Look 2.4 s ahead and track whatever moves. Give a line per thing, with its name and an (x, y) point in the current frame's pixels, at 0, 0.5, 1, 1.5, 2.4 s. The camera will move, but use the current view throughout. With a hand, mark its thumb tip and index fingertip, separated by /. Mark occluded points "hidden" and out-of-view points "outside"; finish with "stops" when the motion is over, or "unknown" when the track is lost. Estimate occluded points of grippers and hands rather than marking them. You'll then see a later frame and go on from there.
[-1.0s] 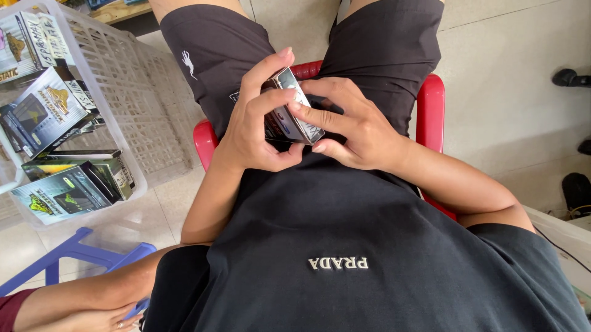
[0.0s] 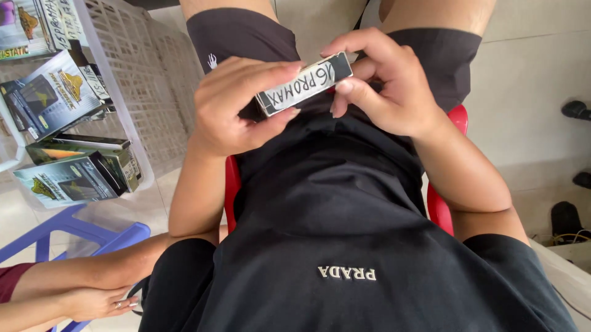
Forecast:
black HD Glass screen protector box: (300, 86) outside outside outside outside
left hand: (296, 104)/(290, 71) outside outside outside outside
right hand: (337, 83)/(333, 54) outside outside outside outside

